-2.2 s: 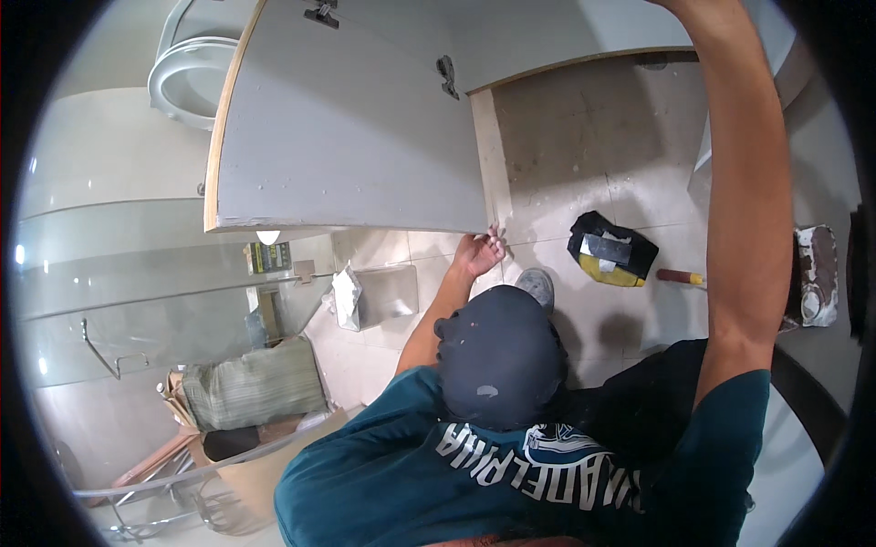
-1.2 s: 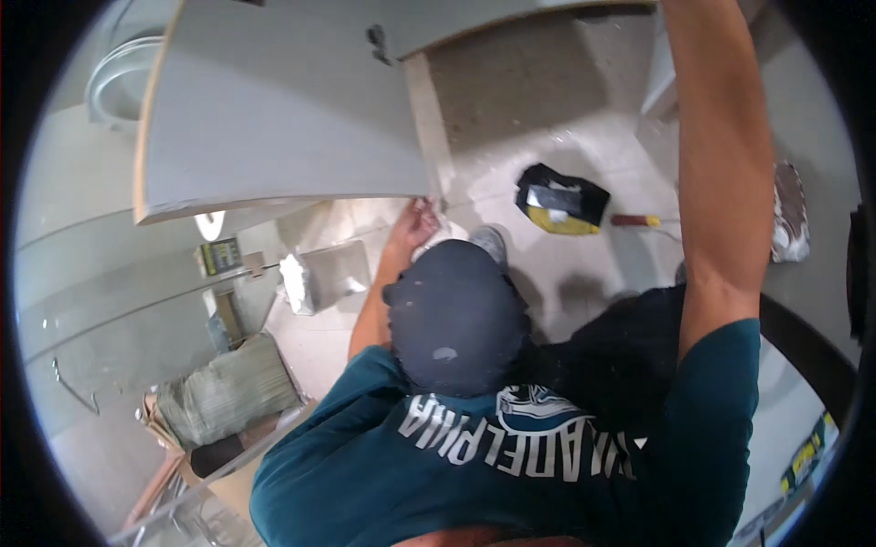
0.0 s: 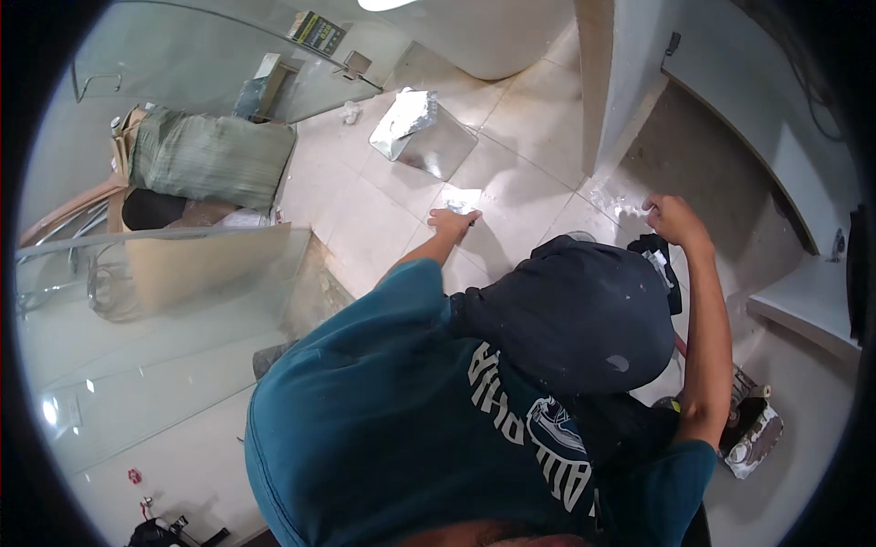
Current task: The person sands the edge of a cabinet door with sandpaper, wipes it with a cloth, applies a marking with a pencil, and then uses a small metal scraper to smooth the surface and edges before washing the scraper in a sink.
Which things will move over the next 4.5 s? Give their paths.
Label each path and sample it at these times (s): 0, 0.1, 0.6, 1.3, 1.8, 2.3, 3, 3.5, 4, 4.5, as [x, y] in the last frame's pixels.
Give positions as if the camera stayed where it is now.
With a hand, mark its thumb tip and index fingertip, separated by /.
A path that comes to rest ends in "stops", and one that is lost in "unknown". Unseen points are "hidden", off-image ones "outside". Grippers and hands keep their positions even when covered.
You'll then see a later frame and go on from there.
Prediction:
flat metal scraper blade: [461, 202] [475, 201] [587, 204] [620, 154] [644, 144] [640, 142] [632, 134] [640, 146] [634, 140] [638, 145]
left hand: [476, 212]/[433, 216] [482, 212]/[440, 215] [581, 223]/[578, 229] unknown
right hand: [655, 222]/[652, 209] [655, 230]/[651, 217] [586, 222]/[589, 214] [612, 141]/[622, 149] [613, 124]/[636, 122] stops

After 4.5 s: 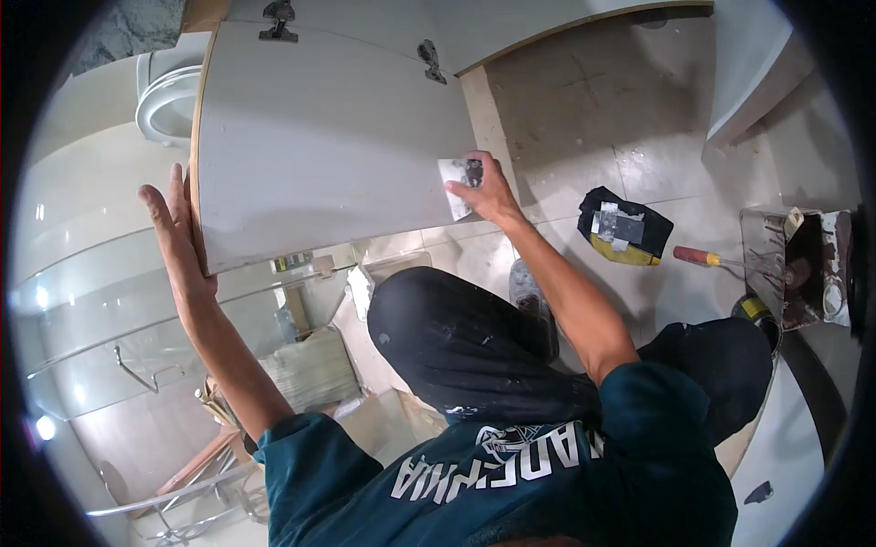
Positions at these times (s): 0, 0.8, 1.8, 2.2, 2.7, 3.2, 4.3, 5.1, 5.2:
flat metal scraper blade: [460, 185] [455, 183] [457, 181] [433, 182] [456, 184] [453, 181] [447, 175] [444, 184] [452, 173]
left hand: [143, 187]/[179, 173] [126, 205]/[177, 173] stops
right hand: [445, 188]/[464, 155] [443, 186]/[460, 150] [443, 186]/[459, 152] [430, 186]/[446, 150] [447, 185]/[459, 159] [442, 182]/[454, 156] stops

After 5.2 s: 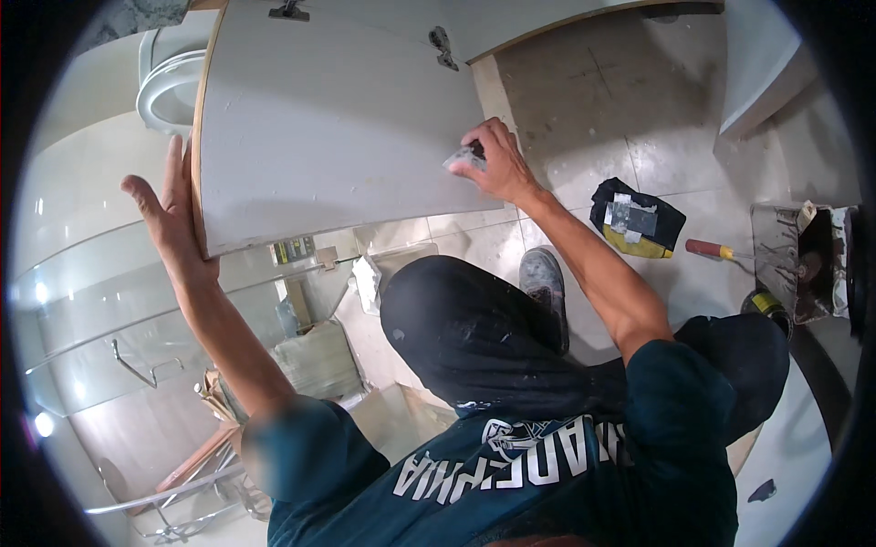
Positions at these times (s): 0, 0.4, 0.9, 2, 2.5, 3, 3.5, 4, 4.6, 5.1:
flat metal scraper blade: [464, 160] [411, 158] [400, 145] [394, 159] [390, 160] [417, 160] [371, 175] [357, 180] [396, 148] [327, 163]
right hand: [452, 175]/[462, 145] [410, 164]/[422, 132] [382, 166]/[393, 125] [387, 167]/[399, 129] [384, 175]/[393, 136] [396, 166]/[409, 129] [368, 183]/[383, 144] [357, 185]/[367, 142] [383, 171]/[390, 135] [328, 186]/[332, 139]

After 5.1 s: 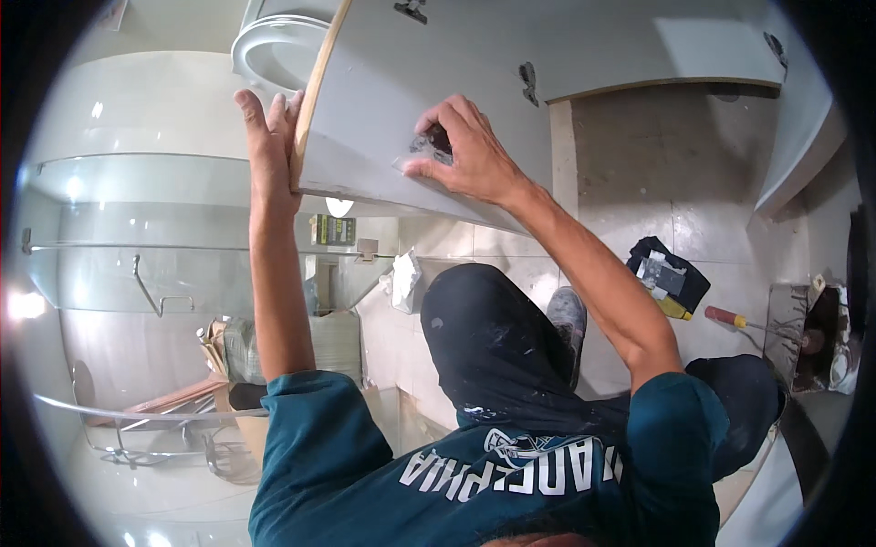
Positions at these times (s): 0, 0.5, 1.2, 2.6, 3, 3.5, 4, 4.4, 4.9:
flat metal scraper blade: [426, 150] [359, 153] [440, 156] [594, 266] stops
black and yellow cloth: [669, 279] [669, 279] [669, 279] [669, 265] [349, 158] [346, 84] [354, 135] [522, 188] [563, 218]
left hand: [238, 98]/[287, 101] [220, 119]/[281, 109] [222, 114]/[289, 105] [546, 258]/[552, 254] [215, 186]/[278, 123] [207, 164]/[277, 107] [193, 176]/[273, 100] [217, 139]/[274, 83] [206, 138]/[278, 79]
right hand: [416, 172]/[430, 134] [355, 163]/[365, 117] [417, 185]/[427, 144] [667, 236]/[676, 240] [378, 215]/[355, 167] [351, 112]/[350, 65] [334, 230]/[313, 160] [491, 207]/[507, 175] [523, 220]/[538, 200]

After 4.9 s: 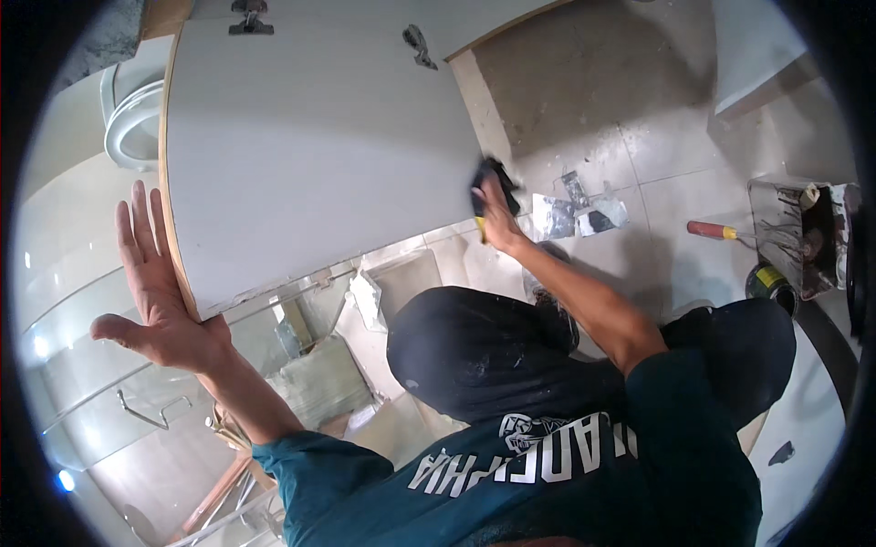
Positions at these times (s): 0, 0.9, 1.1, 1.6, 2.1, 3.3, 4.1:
black and yellow cloth: [494, 191] [441, 92] [378, 46] [354, 106] [447, 162] [193, 173] [189, 225]
left hand: [93, 346]/[128, 209] [108, 349]/[126, 243] [106, 349]/[122, 241] [108, 338]/[125, 229] [107, 339]/[127, 222] [95, 349]/[135, 207] [103, 345]/[138, 211]
right hand: [454, 205]/[460, 176] [386, 108]/[397, 97] [337, 96]/[344, 72] [332, 159]/[346, 111] [420, 166]/[436, 135] [218, 196]/[201, 163] [205, 261]/[193, 237]

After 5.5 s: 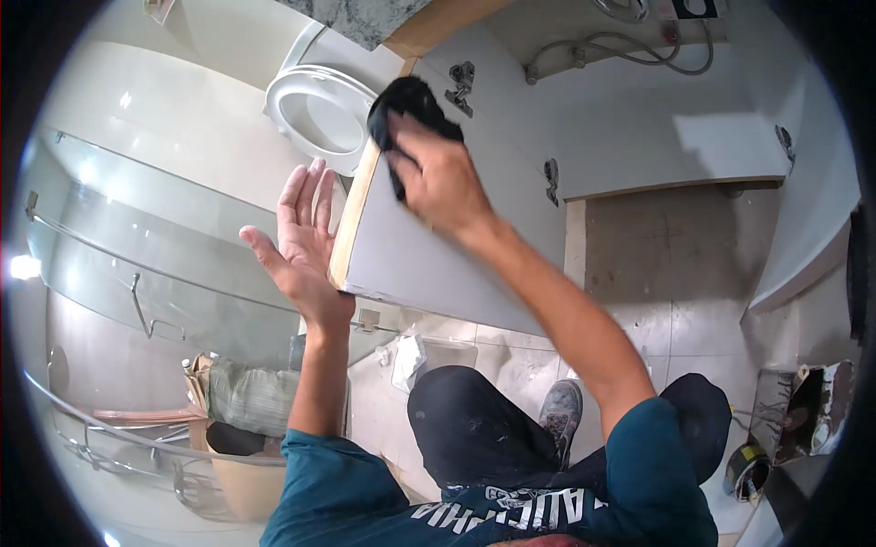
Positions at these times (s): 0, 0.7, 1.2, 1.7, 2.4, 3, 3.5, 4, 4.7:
black and yellow cloth: [411, 126] [436, 119] [433, 111] [418, 136] [401, 172] [417, 138] [440, 64] [365, 280] [390, 360]
left hand: [236, 229]/[306, 167] [232, 246]/[296, 168] unknown
right hand: [392, 154]/[390, 123] [410, 101]/[416, 84] [406, 96]/[413, 82] [397, 123]/[398, 105] [387, 178]/[379, 156] [400, 126]/[402, 105] [423, 67]/[431, 55] [351, 292]/[325, 227] [620, 374]/[623, 356]

